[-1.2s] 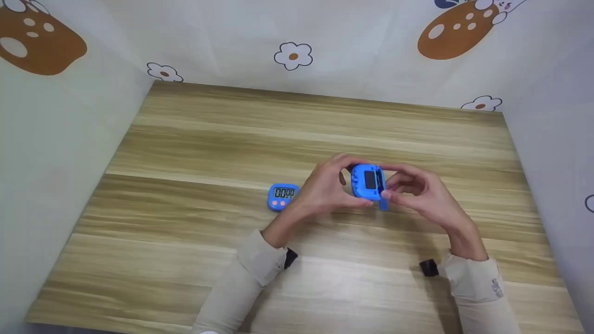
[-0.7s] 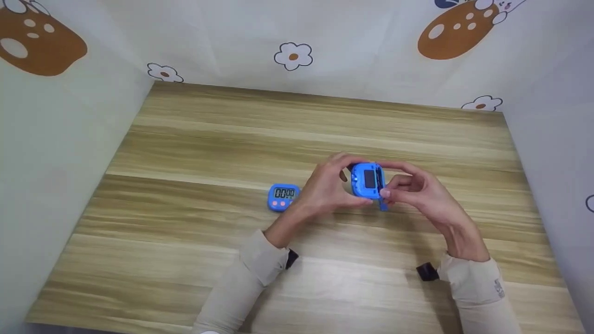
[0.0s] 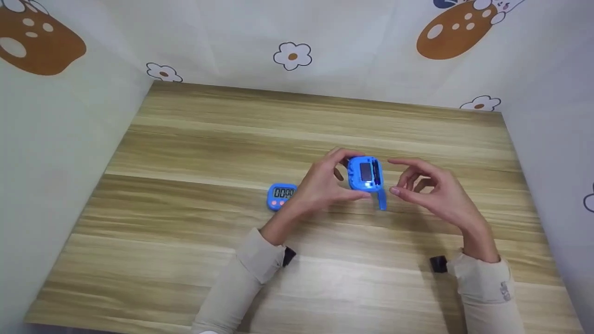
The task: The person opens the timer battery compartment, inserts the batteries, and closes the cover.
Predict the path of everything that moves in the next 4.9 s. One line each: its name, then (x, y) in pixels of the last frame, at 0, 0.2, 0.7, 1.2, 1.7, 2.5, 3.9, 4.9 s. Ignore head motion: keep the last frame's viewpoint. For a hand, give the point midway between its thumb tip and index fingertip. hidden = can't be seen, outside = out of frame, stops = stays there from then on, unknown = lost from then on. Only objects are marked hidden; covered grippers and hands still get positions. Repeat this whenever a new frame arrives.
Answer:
blue battery cover: (381, 199) (381, 199) (381, 199) (381, 199) (383, 200) (391, 183) stops
left hand: (363, 178) (363, 176) (363, 177) (364, 178) (365, 179) (365, 182) (371, 186) (373, 184)
right hand: (389, 179) (391, 179) (383, 197) (379, 202) (380, 204) (387, 189) (386, 186) (389, 184)

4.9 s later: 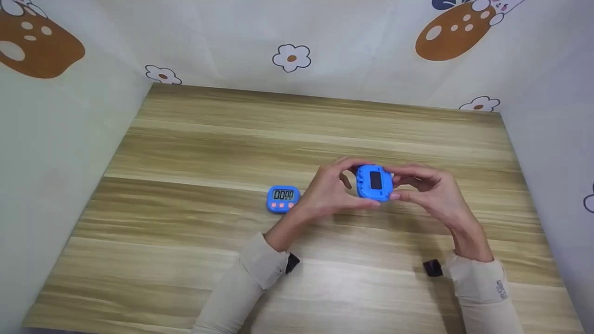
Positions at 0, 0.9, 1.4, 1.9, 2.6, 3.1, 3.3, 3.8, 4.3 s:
blue digital timer: (374, 183) (373, 180) (375, 180) (369, 178) (364, 187) (374, 174) (377, 172) (371, 178) (342, 199)
left hand: (373, 186) (372, 183) (372, 182) (367, 179) (366, 191) (367, 179) (367, 174) (362, 182) (334, 201)
right hand: (389, 185) (392, 181) (393, 181) (387, 184) (363, 198) (379, 182) (383, 177) (377, 185) (346, 205)

